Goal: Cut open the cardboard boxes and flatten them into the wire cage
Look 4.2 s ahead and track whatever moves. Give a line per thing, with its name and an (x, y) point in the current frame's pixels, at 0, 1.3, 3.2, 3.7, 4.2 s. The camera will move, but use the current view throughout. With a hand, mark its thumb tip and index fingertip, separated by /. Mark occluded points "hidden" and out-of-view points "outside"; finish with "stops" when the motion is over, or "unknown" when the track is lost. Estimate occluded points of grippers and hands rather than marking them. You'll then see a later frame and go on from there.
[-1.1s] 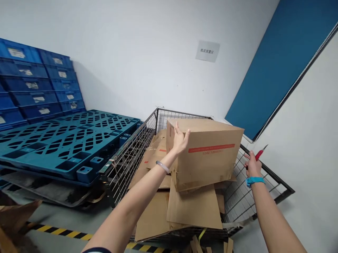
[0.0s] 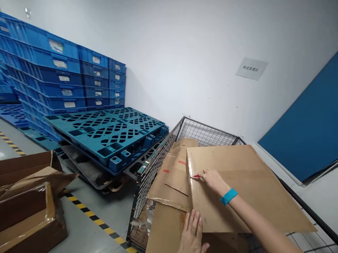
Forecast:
brown cardboard box with red print: (240, 190) (237, 186) hidden (226, 179) (198, 186)
red utility knife: (197, 176) (195, 172) (286, 188) (295, 212) (293, 226)
left hand: (206, 239)/(202, 220) (200, 226)/(199, 211) unknown
right hand: (202, 176)/(200, 177) (198, 172)/(199, 173) (295, 185)/(286, 186) (285, 206)/(288, 222) (284, 221)/(271, 221)

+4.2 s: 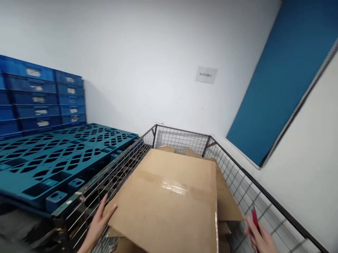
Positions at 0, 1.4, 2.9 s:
brown cardboard box with red print: (168, 201) (162, 205) (173, 203)
red utility knife: (255, 218) (223, 188) (241, 208)
left hand: (115, 203)/(107, 195) (115, 203)/(110, 196) (184, 246)/(181, 218)
right hand: (246, 216)/(240, 218) (226, 191)/(220, 186) (242, 212)/(233, 207)

